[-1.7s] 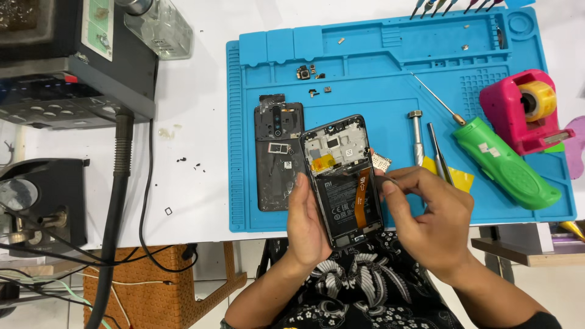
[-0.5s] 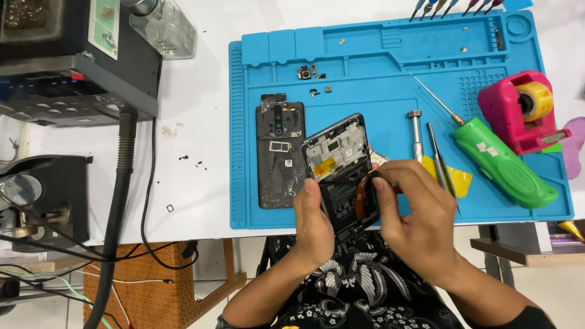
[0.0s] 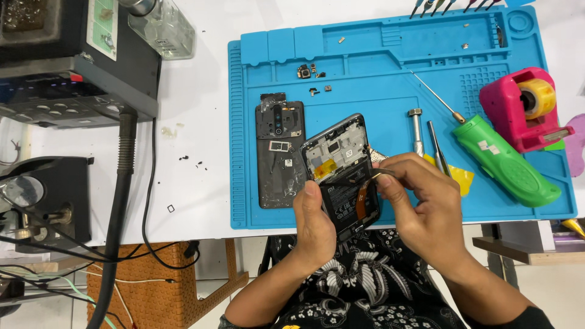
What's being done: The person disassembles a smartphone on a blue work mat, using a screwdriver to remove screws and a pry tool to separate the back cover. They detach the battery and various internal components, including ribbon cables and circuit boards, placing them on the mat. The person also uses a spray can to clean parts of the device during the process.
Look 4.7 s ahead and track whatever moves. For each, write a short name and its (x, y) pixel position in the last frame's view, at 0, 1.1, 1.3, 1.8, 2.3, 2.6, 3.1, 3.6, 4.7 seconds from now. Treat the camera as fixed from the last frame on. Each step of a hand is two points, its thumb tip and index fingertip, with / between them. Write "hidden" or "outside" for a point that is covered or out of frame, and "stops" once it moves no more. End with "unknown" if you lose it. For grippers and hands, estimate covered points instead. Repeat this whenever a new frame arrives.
thin metal pry pick: (377, 174) (379, 171) (369, 174) (367, 174) (373, 175) (376, 175) (376, 185) (375, 186) (381, 187)
left hand: (310, 189)/(329, 209) (310, 188)/(347, 186) (301, 184)/(349, 149) (302, 185)/(345, 148) (307, 189)/(358, 153) (305, 189)/(337, 174) (305, 184)/(364, 157) (297, 167)/(352, 144) (306, 163)/(350, 136)
right hand: (383, 179)/(382, 193) (385, 178)/(385, 188) (371, 183)/(372, 187) (375, 185)/(387, 198) (377, 189)/(381, 192) (376, 184)/(379, 201) (378, 196)/(396, 209) (373, 202)/(390, 205) outside

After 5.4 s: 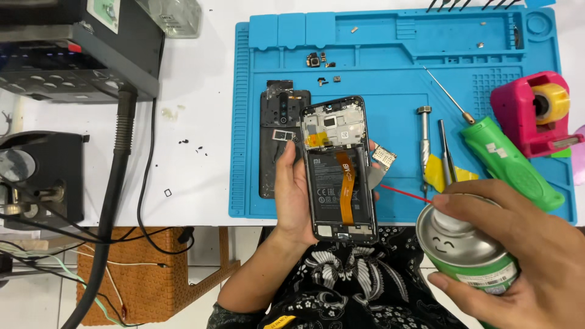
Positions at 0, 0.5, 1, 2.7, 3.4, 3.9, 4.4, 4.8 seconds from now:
green spray can: (475, 260) (463, 256) (460, 253) hidden hidden (539, 46) stops
left hand: (293, 147)/(352, 138) (295, 150)/(359, 146) (294, 149)/(359, 144) (291, 149)/(353, 137) (293, 155)/(352, 139) (299, 153)/(356, 137) stops
right hand: (436, 282)/(440, 201) (419, 260)/(419, 183) (414, 258)/(412, 183) unknown

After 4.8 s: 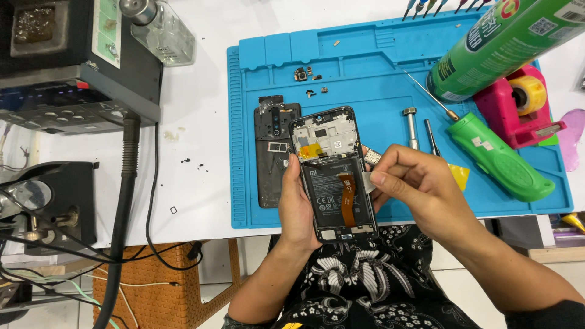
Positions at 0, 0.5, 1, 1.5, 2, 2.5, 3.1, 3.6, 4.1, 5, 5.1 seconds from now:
opened smartphone chassis: (334, 174) (333, 172) (332, 173) (332, 173) (332, 174) (332, 174) (351, 162) (355, 157) (341, 156) (337, 164) (337, 164)
black phone battery: (336, 192) (337, 191) (336, 191) (336, 191) (334, 193) (335, 193) (356, 182) (356, 166) (342, 165) (338, 175) (338, 175)
thin metal pry pick: (369, 182) (369, 182) (367, 184) (368, 183) (366, 186) (366, 186) (385, 170) hidden hidden hidden hidden
left hand: (294, 160)/(347, 148) (293, 159)/(351, 151) (293, 160)/(346, 147) (294, 159)/(346, 147) (296, 150)/(339, 148) (300, 154)/(341, 154) (326, 160)/(331, 133) (382, 170)/(308, 104) (356, 173)/(306, 111) (353, 189)/(304, 115) (356, 191)/(304, 114)
right hand: (373, 183)/(378, 190) (371, 186)/(382, 194) (368, 187)/(377, 196) (370, 187)/(378, 196) (370, 184)/(374, 197) (369, 185)/(375, 198) (388, 177)/(390, 170) (390, 181)/(391, 175) (369, 189)/(368, 173) (364, 206)/(367, 183) (363, 206)/(366, 183)

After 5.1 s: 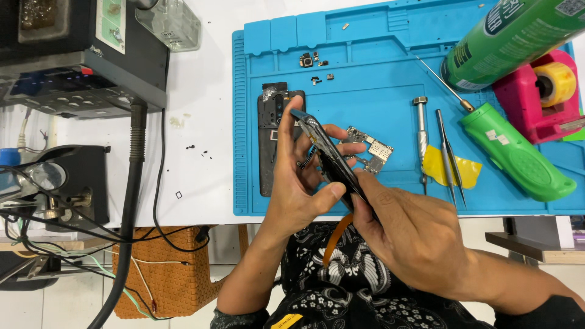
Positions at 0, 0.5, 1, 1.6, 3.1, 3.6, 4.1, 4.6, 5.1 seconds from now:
black phone battery: (332, 169) (332, 170) (332, 171) (331, 172) (334, 184) (337, 185) (341, 188) (335, 184) (335, 187)
green spray can: (508, 38) (508, 38) (508, 38) (508, 38) (508, 38) (508, 38) (548, 104) (417, 256) (409, 244)
left hand: (347, 186)/(300, 104) (346, 188)/(300, 105) (342, 192)/(299, 105) (340, 192)/(297, 107) (325, 165)/(295, 114) (325, 167)/(298, 115) (328, 167)/(298, 117) (326, 172)/(297, 121) (326, 172)/(296, 123)
right hand: (357, 201)/(361, 178) (358, 201)/(360, 176) (359, 201)/(360, 178) (358, 201)/(360, 176) (412, 159)/(430, 165) (550, 12)/outside outside (398, 283)/(393, 236) (393, 273)/(380, 231)

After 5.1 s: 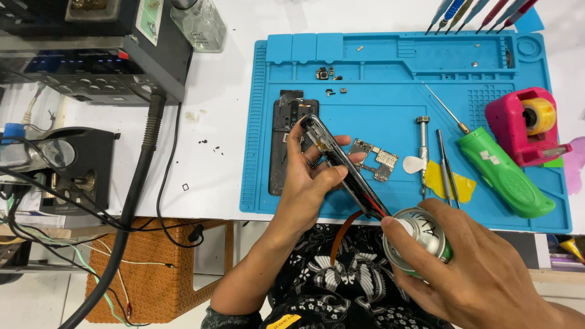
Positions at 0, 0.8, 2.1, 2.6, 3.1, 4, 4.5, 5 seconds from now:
opened smartphone chassis: (345, 167) (349, 168) (353, 166) (366, 154) (379, 152) (399, 142) (407, 146) (402, 148)
black phone battery: (350, 186) (354, 188) (357, 189) (366, 178) (365, 186) (353, 160) (281, 162) (177, 166)
green spray can: (417, 241) outside (528, 53) (528, 53) (528, 53) (528, 53) (528, 53) hidden
left hand: (344, 170)/(318, 124) (344, 168)/(316, 120) (351, 171)/(319, 119) (375, 169)/(337, 103) (366, 167)/(341, 105) (333, 150)/(335, 159) (257, 145)/(261, 160) (180, 180)/(184, 184)
right hand: (397, 272)/(391, 227) outside (473, 185)/(507, 128) (386, 184)/(354, 166) (403, 175)/(363, 185) (430, 164)/(377, 157) (435, 161)/(383, 137) (416, 174)/(380, 146)

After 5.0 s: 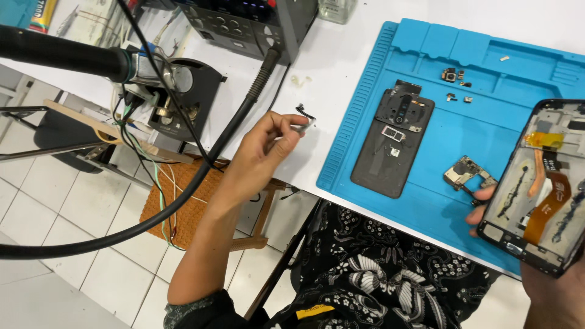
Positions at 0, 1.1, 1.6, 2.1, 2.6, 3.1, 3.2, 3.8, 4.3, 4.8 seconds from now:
opened smartphone chassis: (543, 186) (515, 200) (522, 220) (516, 200) (505, 203) (515, 193) (516, 193) (553, 187) (569, 185) (578, 189)
black phone battery: (297, 125) (267, 125) (292, 150) (307, 128) (321, 127) (303, 132) (306, 130) (311, 126) (325, 101) (452, 45)
left hand: (298, 139)/(295, 145) (263, 150)/(264, 126) (307, 170)/(301, 144) (326, 148)/(305, 111) (322, 149)/(305, 137) (305, 158)/(281, 135) (304, 163)/(281, 138) (321, 149)/(294, 130) (343, 111)/(310, 115) (462, 57)/(425, 59)
right hand: (564, 221)/(503, 175) (525, 199)/(491, 180) (540, 212)/(505, 193) (535, 209)/(484, 189) (525, 206)/(481, 172) (550, 230)/(492, 179) (559, 233)/(495, 175) outside/(541, 150) outside/(554, 151) outside/(544, 162)

